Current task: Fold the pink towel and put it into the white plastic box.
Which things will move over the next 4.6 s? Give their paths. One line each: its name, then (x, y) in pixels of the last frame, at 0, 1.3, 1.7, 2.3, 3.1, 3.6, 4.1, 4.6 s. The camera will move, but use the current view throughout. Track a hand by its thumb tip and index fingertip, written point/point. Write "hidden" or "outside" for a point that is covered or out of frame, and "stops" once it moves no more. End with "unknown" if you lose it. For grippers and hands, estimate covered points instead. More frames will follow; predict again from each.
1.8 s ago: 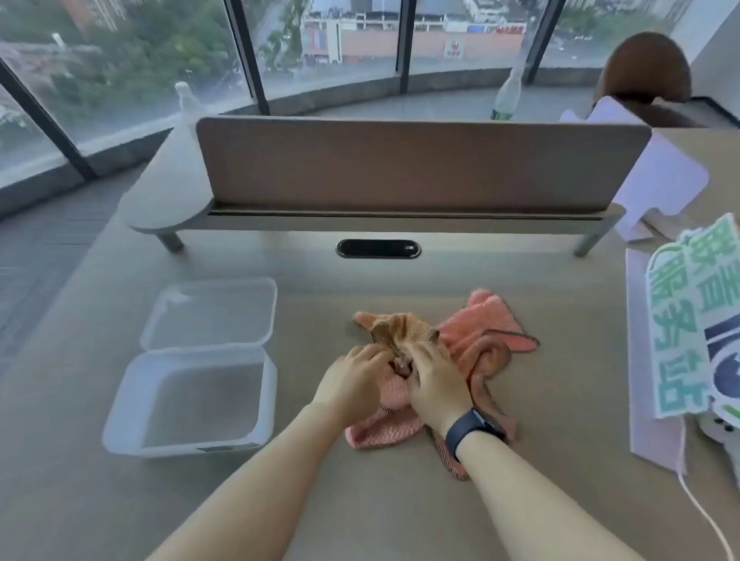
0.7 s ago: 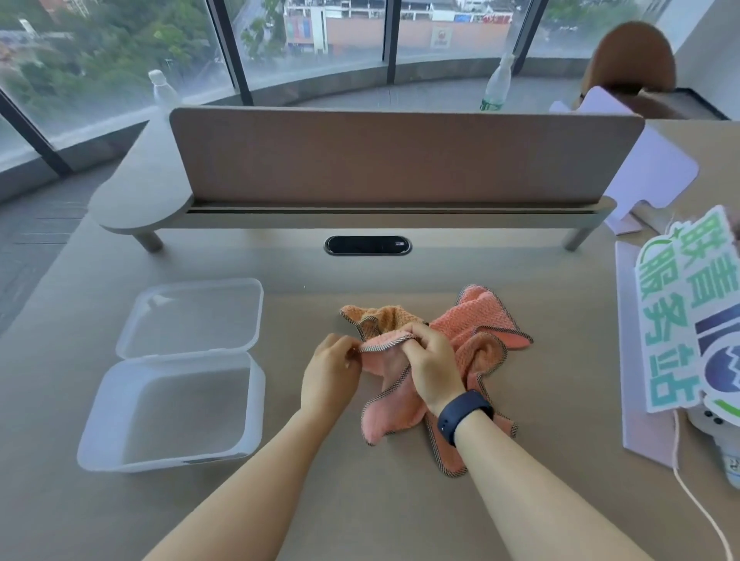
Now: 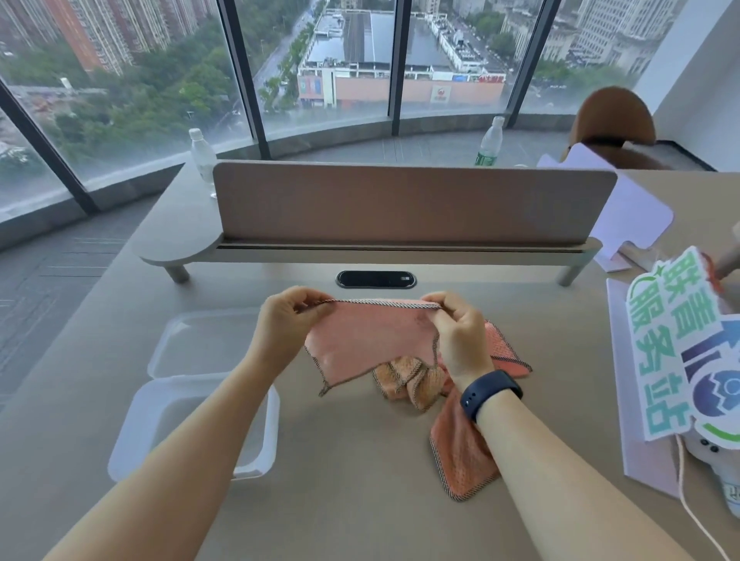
pink towel with dark trim: (372, 337) (370, 417) (370, 417) (362, 416) (356, 415) (356, 414) (359, 407) (357, 404)
left hand: (330, 308)/(332, 303) (332, 384)/(335, 380) (329, 386)/(330, 384) (330, 457)/(328, 440) (334, 458)/(344, 431) (341, 463)/(346, 446) (338, 467)/(345, 459) (326, 416)/(335, 412)
right hand: (432, 309)/(416, 307) (424, 402)/(428, 406) (424, 403)/(425, 403) (362, 350)/(357, 350) (396, 430)/(379, 425) (393, 473)/(377, 459) (387, 450)/(381, 445) (383, 411)/(389, 419)

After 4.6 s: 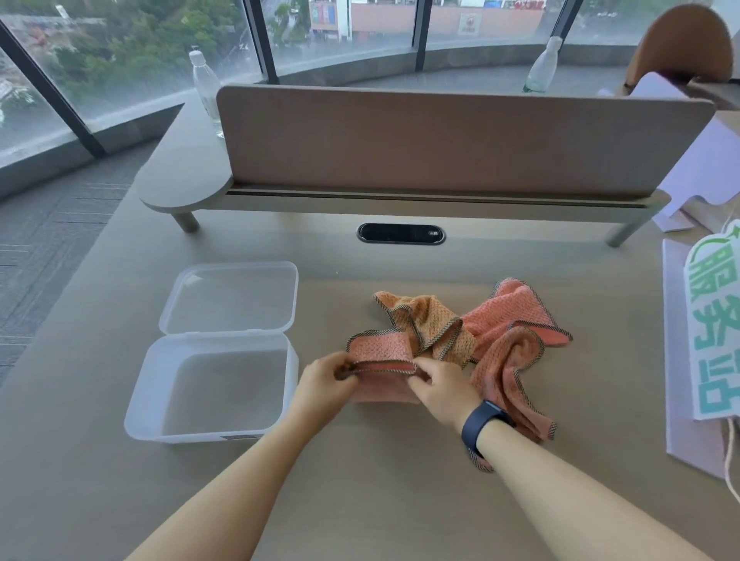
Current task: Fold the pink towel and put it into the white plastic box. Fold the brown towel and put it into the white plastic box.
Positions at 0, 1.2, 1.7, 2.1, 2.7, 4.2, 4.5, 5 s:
pink towel with dark trim: (383, 369) (386, 366) (292, 328) (213, 389) (226, 397) (252, 374) stops
orange-brown towel: (430, 325) (430, 325) (430, 325) (430, 325) (430, 325) (419, 322) (422, 325) (414, 316)
left hand: (349, 380)/(358, 376) (369, 344)/(362, 347) (269, 318)/(268, 301) (202, 359)/(184, 361) (208, 364)/(199, 359) (384, 321)/(390, 299) (393, 324)/(404, 305) (360, 288)/(362, 283)
right hand: (410, 377)/(415, 385) (405, 344)/(406, 337) (329, 318)/(327, 308) (254, 359)/(246, 345) (274, 392)/(255, 380) (440, 348)/(431, 337) (434, 337)/(431, 339) (463, 283)/(474, 300)

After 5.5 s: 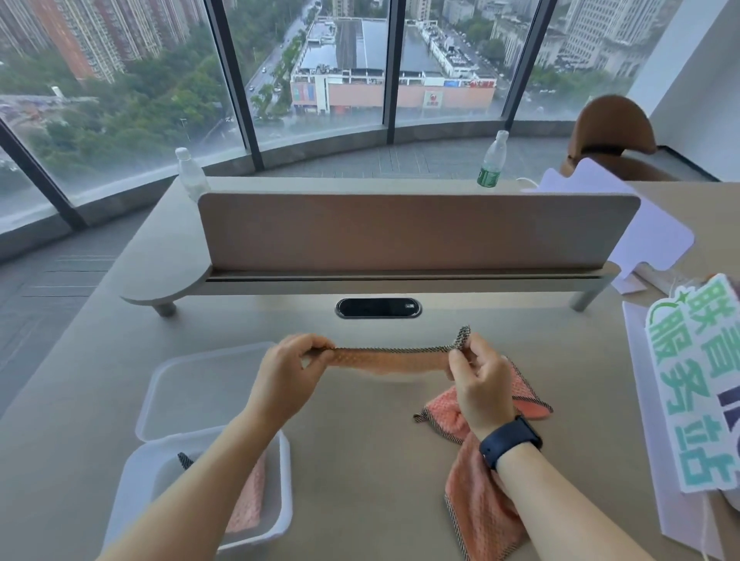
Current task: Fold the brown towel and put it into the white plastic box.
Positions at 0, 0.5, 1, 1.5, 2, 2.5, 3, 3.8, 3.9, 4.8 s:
orange-brown towel: (390, 360) (388, 426) (389, 411) (387, 411) (388, 437) (380, 448) (376, 439) (376, 434) (376, 429) (376, 436)
left hand: (326, 355)/(331, 351) (347, 451)/(348, 453) (345, 383)/(349, 386) (350, 377)/(343, 374) (344, 441)/(336, 439) (349, 489)/(363, 474) (347, 489)/(362, 473) (375, 536)/(373, 482) (362, 518)/(366, 491) (347, 427)/(336, 448)
right hand: (457, 351)/(464, 371) (454, 449)/(461, 464) (441, 376)/(451, 389) (436, 384)/(442, 388) (412, 367)/(415, 372) (363, 377)/(359, 372) (406, 443)/(390, 440) (405, 480)/(394, 470) (406, 469)/(395, 462) (398, 418)/(414, 435)

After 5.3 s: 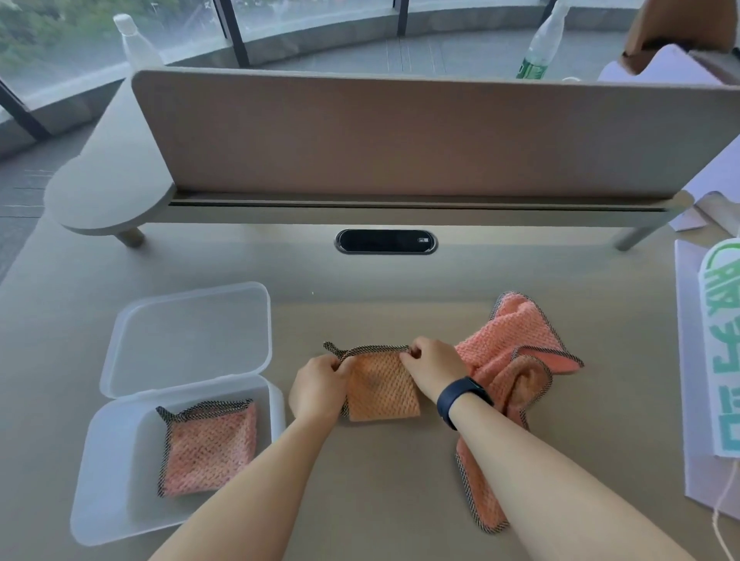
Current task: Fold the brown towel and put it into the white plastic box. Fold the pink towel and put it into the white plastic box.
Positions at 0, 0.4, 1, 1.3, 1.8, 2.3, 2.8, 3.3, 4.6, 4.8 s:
orange-brown towel: (380, 384) (382, 384) (357, 364) (242, 385) (188, 455) (188, 460) (200, 458) (206, 450) stops
dusky pink towel with dark trim: (506, 411) (506, 411) (506, 411) (506, 411) (506, 411) (506, 411) (506, 411) (506, 411) (509, 481) (512, 475)
left hand: (348, 354)/(334, 383) (361, 369)/(337, 363) (339, 355)/(321, 337) (204, 366)/(194, 363) (156, 427)/(144, 434) (164, 431)/(159, 424) (180, 448)/(194, 421) (322, 407)/(333, 404) (507, 417)/(541, 393) (487, 402)/(513, 394)
right hand: (403, 351)/(414, 364) (404, 358)/(416, 362) (389, 348)/(400, 361) (282, 363)/(293, 363) (227, 416)/(231, 423) (234, 423)/(219, 430) (229, 438)/(224, 431) (408, 398)/(402, 396) (513, 436)/(505, 414) (506, 425)/(500, 415)

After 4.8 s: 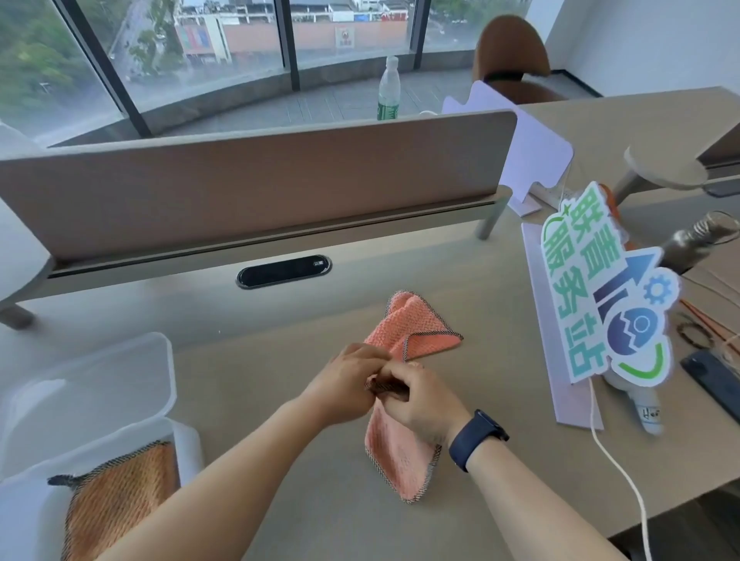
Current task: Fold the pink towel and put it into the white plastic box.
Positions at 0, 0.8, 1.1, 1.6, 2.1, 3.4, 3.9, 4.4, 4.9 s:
dusky pink towel with dark trim: (400, 440) (318, 403) (304, 362) (305, 408) (324, 422) (323, 423) (309, 414) (297, 405) (296, 401)
left hand: (370, 384)/(393, 372) (256, 389)/(258, 396) (218, 349)/(226, 350) (242, 433)/(241, 437) (254, 422)/(268, 415) (257, 423)/(259, 410) (256, 459)/(278, 424) (263, 475)/(274, 445) (263, 466)/(273, 439)
right hand: (383, 397)/(375, 390) (323, 356)/(322, 360) (326, 332)/(324, 327) (338, 418)/(349, 419) (357, 414)/(355, 412) (339, 353)/(342, 356) (270, 353)/(265, 351) (296, 383)/(274, 376) (335, 460)/(309, 439)

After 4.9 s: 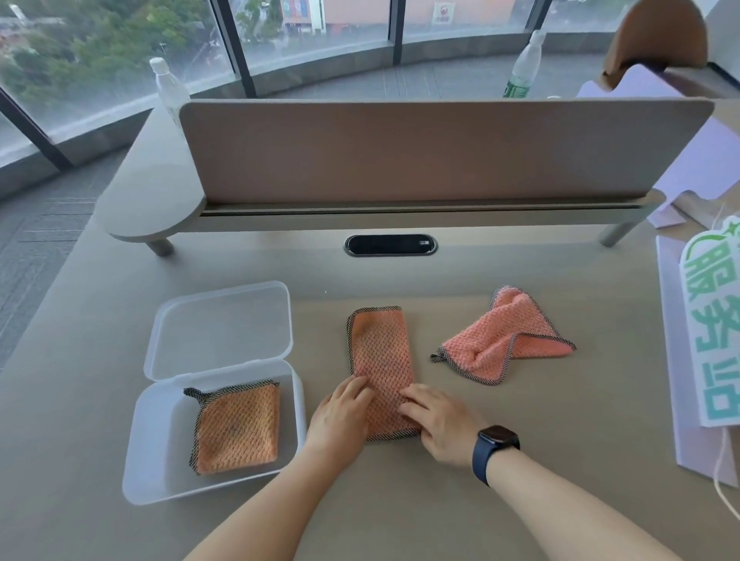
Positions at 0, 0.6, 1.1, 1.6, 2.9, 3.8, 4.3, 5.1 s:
dusky pink towel with dark trim: (383, 372) (388, 367) (392, 379) (387, 367) (376, 350) (222, 433) (227, 433) (234, 430)
left hand: (359, 426)/(370, 404) (365, 441)/(375, 427) (381, 423)/(382, 427) (362, 348)/(363, 354) (357, 349)/(351, 344) (204, 408)/(198, 415) (216, 452)/(219, 411) (400, 363)/(406, 363)
right hand: (427, 439)/(403, 412) (429, 415)/(417, 404) (430, 419)/(425, 414) (406, 346)/(404, 343) (397, 344)/(413, 353) (256, 398)/(261, 394) (268, 433)/(259, 418) (458, 369)/(453, 369)

